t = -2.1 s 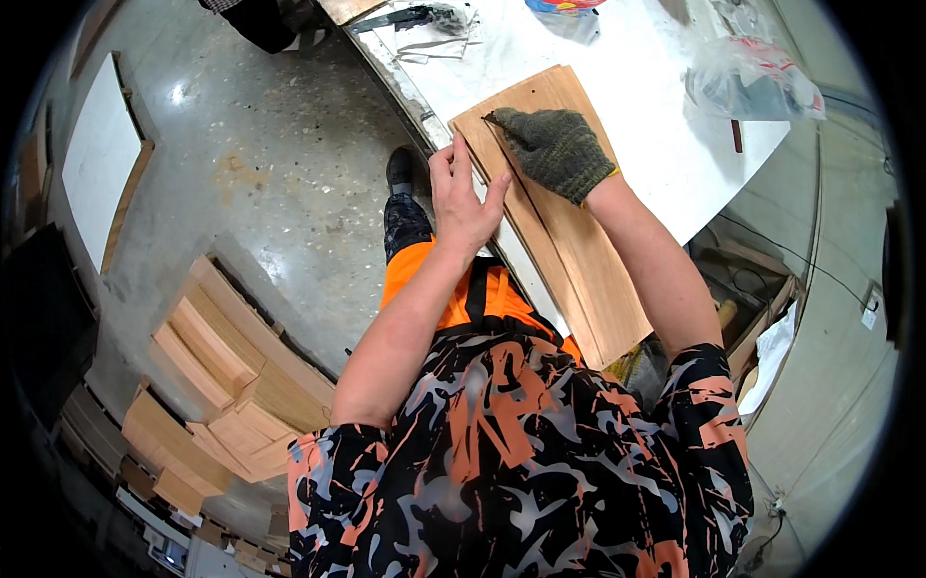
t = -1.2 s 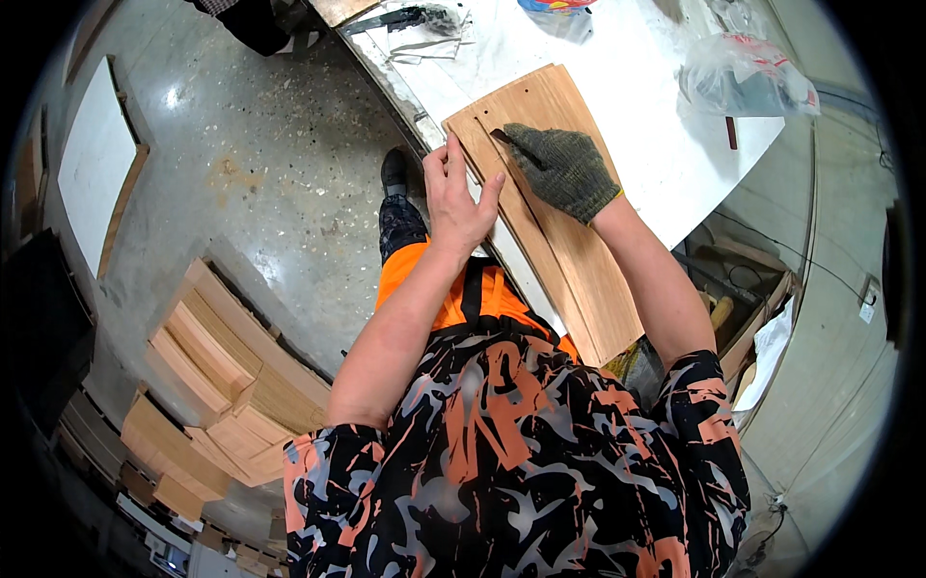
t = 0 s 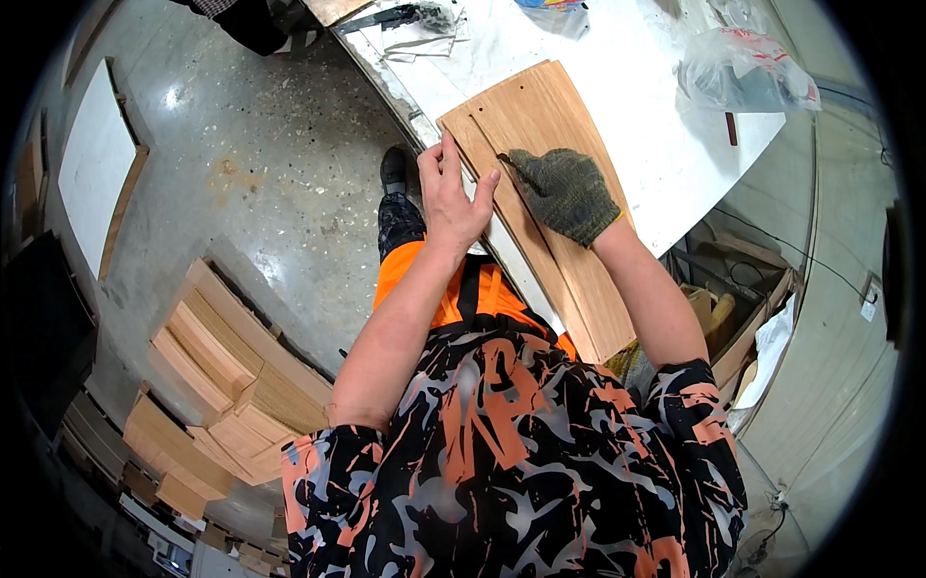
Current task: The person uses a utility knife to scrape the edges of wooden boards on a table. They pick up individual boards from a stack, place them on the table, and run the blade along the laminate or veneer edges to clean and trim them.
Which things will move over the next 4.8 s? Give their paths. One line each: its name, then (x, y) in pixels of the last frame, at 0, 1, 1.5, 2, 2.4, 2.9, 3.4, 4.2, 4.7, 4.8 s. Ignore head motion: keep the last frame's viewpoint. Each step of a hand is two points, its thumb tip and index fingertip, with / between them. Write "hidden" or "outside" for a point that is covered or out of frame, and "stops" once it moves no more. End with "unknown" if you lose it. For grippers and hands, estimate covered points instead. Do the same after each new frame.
small dark utility knife blade: (505, 159) (509, 168) (522, 192) (512, 167) (507, 162) (518, 186) (529, 202) (538, 223) (547, 246) (553, 256)
right hand: (523, 180)/(515, 159) (525, 193)/(517, 168) (536, 213)/(534, 193) (526, 193)/(522, 166) (522, 188)/(516, 161) (534, 212)/(530, 188) (545, 226)/(540, 203) (554, 245)/(550, 222) (563, 270)/(557, 248) (566, 278)/(562, 256)

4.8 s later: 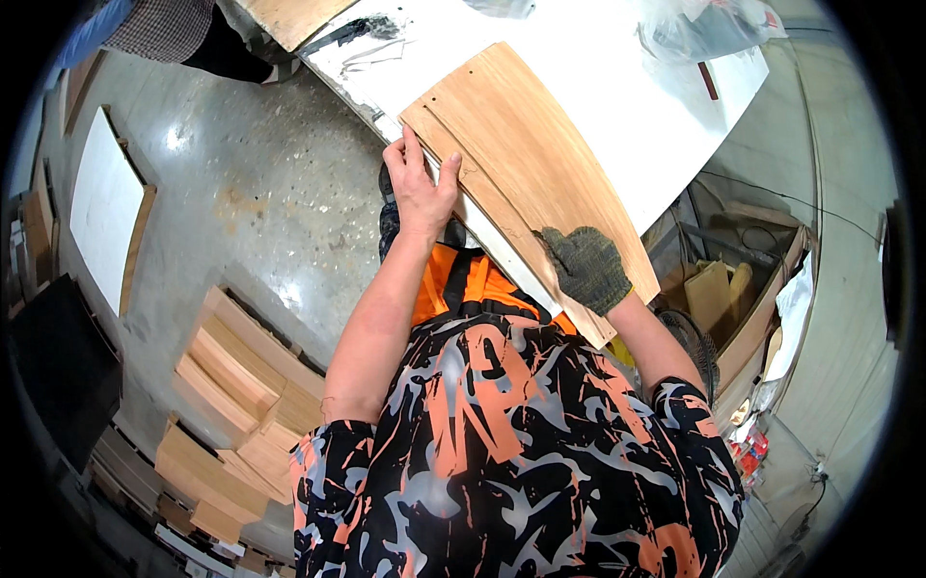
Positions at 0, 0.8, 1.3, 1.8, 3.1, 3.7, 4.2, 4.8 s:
small dark utility knife blade: (540, 236) (590, 271) (574, 301) (583, 268) (527, 209) (545, 227) (551, 245) (553, 250)
left hand: (456, 158)/(405, 128) (473, 223)/(473, 213) (508, 278)/(513, 272) (500, 280)/(493, 261) (476, 128)/(449, 93) unknown
right hand: (556, 256)/(549, 234) (589, 291)/(594, 273) (575, 318)/(585, 300) (580, 289)/(589, 269) (545, 226)/(534, 207) (559, 247)/(554, 225) (570, 264)/(562, 242) (569, 269)/(563, 248)

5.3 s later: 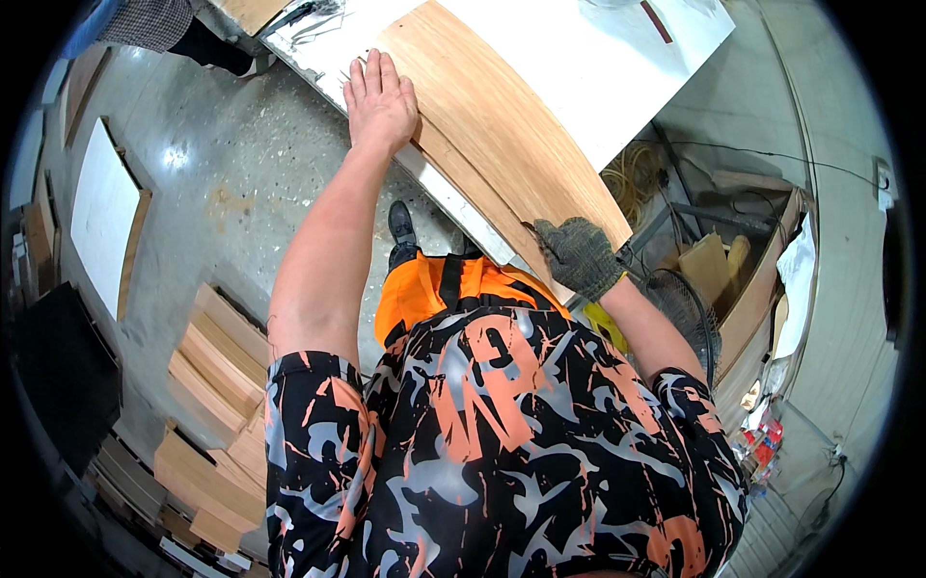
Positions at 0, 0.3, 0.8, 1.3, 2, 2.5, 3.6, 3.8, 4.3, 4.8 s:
small dark utility knife blade: (530, 227) (520, 216) (541, 245) (525, 224) (549, 255) (543, 248) (559, 269) (557, 270) (569, 283) (556, 267)
right hand: (548, 246)/(540, 223) (538, 234)/(532, 213) (559, 265)/(557, 246) (545, 248)/(540, 224) (565, 278)/(564, 255) (562, 272)/(559, 249) (576, 297)/(570, 267) (577, 298)/(570, 271) (583, 302)/(576, 283) (572, 295)/(566, 265)

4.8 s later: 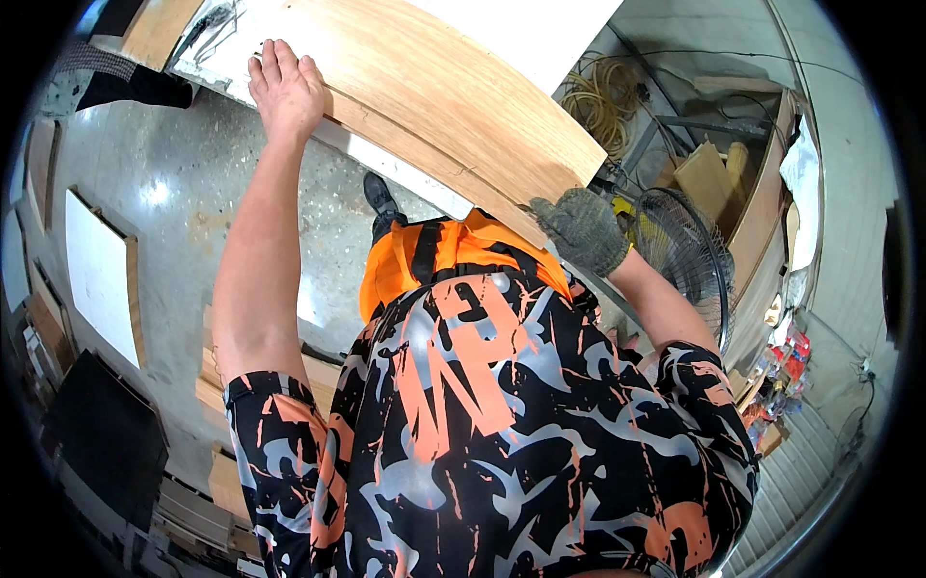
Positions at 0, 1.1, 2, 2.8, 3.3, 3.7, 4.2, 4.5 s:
small dark utility knife blade: (527, 208) (540, 220) (537, 219) (545, 225) (569, 226) (541, 225) (479, 252) (423, 255)
right hand: (552, 235)/(537, 204) (561, 238)/(549, 216) (562, 237)/(548, 215) (566, 241)/(553, 223) (576, 252)/(572, 231) (550, 235)/(545, 222) (509, 240)/(502, 223) (449, 244)/(438, 227)

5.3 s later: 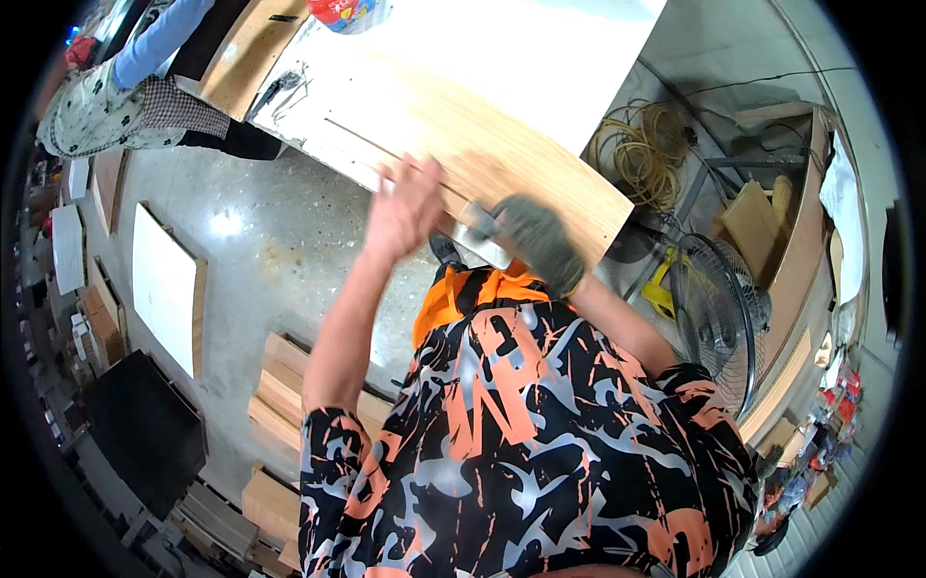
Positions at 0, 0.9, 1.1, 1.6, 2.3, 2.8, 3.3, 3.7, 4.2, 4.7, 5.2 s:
small dark utility knife blade: (476, 215) (512, 143) (512, 146) (485, 147) (593, 274) (589, 291) (558, 292) (495, 244) (469, 210) (446, 188) (373, 144)
left hand: (434, 204)/(431, 169) (356, 160)/(320, 150) (323, 169)/(288, 166) (351, 141)/(321, 129) (338, 144)/(307, 119) (344, 129)/(333, 86) (434, 106)/(441, 79) (437, 105)/(443, 81) (434, 101)/(440, 79) (299, 125)/(293, 110) (337, 147)/(328, 127)
right hand: (492, 233)/(487, 228) (527, 150)/(520, 167) (527, 152)/(522, 164) (492, 158)/(497, 159) (589, 290)/(596, 278) (583, 304)/(589, 296) (550, 303)/(559, 296) (488, 262)/(503, 242) (471, 228)/(477, 206) (450, 203)/(461, 191) (381, 161)/(381, 142)

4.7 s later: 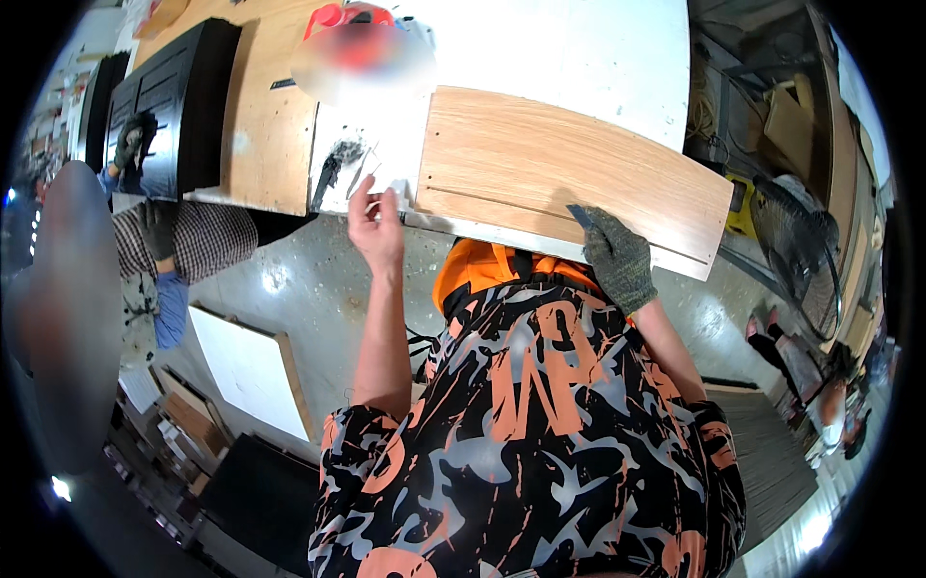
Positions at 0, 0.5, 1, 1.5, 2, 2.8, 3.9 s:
small dark utility knife blade: (579, 215) (491, 191) (476, 187) (457, 182) (452, 180) (453, 182) (460, 188)
left hand: (386, 189)/(369, 175) (442, 201)/(420, 181) (447, 201)/(430, 183) stops
right hand: (590, 231)/(592, 213) (509, 208)/(498, 186) (493, 208)/(482, 181) (486, 200)/(478, 179) (477, 193)/(474, 180) (480, 207)/(475, 186) (491, 214)/(476, 190)

